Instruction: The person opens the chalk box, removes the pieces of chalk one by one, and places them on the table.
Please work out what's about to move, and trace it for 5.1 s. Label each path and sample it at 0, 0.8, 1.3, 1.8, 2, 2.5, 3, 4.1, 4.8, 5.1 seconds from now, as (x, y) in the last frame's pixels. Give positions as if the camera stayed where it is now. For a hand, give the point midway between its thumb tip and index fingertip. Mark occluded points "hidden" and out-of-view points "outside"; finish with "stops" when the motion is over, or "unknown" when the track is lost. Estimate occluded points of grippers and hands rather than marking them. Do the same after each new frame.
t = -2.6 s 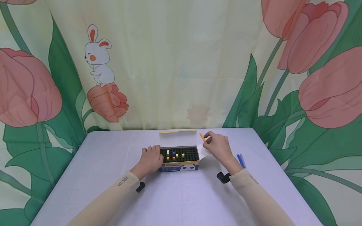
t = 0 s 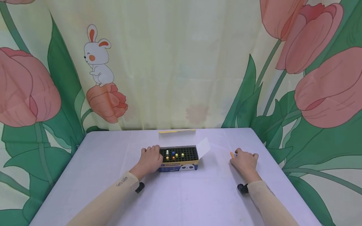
right hand: (238, 158) (239, 158) (234, 144) (225, 128) (220, 124) (202, 125) (190, 135) (186, 149) (182, 153) (184, 157)

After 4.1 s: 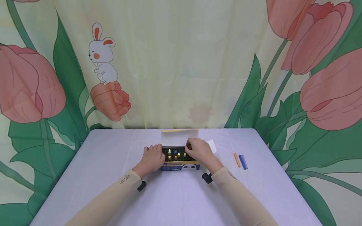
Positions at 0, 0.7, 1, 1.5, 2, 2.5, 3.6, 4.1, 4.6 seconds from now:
pale yellow chalk stick: (184, 154) (184, 154) (185, 154) (185, 155) (185, 154) (185, 153) (185, 150) (186, 147) (193, 142)
right hand: (189, 149) (184, 153) (186, 156) (187, 156) (186, 156) (186, 154) (187, 147) (189, 142) (194, 135)

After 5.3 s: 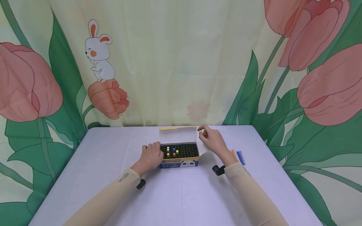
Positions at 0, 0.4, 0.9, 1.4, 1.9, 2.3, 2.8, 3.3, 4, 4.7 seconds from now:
pale yellow chalk stick: (201, 136) (206, 133) (214, 136) (221, 144) (227, 155) (230, 157) (233, 159) stops
right hand: (201, 132) (207, 132) (215, 134) (222, 142) (227, 149) (229, 152) (232, 154) (233, 153) (226, 144) (207, 133)

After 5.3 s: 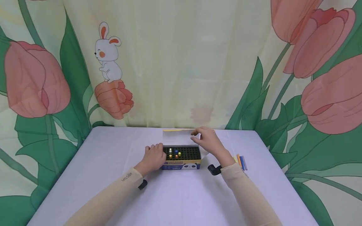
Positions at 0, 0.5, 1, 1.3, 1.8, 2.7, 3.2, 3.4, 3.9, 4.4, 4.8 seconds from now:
bright yellow chalk stick: (179, 154) (179, 154) (179, 154) (179, 153) (179, 153) (179, 151) (181, 150) (182, 147) (190, 140) (202, 140) (211, 142)
right hand: (193, 138) (182, 147) (180, 154) (180, 156) (180, 155) (181, 151) (183, 147) (185, 143) (192, 136) (201, 134) (209, 135)

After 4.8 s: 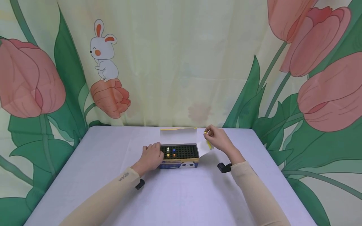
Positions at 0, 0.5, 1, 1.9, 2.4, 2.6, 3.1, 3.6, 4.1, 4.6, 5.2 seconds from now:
bright yellow chalk stick: (208, 141) (213, 143) (217, 146) (222, 159) stops
right hand: (207, 135) (212, 136) (215, 140) (222, 154) (223, 156) (223, 156) (223, 156) (223, 155) (218, 144) (210, 134) (191, 133)

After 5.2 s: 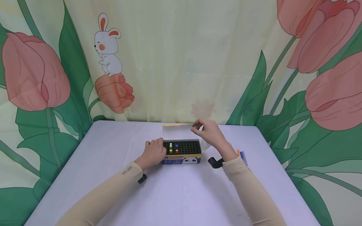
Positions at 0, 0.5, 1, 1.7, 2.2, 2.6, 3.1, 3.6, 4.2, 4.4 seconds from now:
blue chalk stick: (176, 146) (176, 146) (176, 146) (176, 146) (177, 146) (177, 145) (177, 143) (182, 138) (198, 131) (203, 132)
right hand: (194, 129) (182, 141) (178, 147) (177, 148) (177, 146) (178, 143) (178, 139) (182, 131) (196, 125) (200, 125)

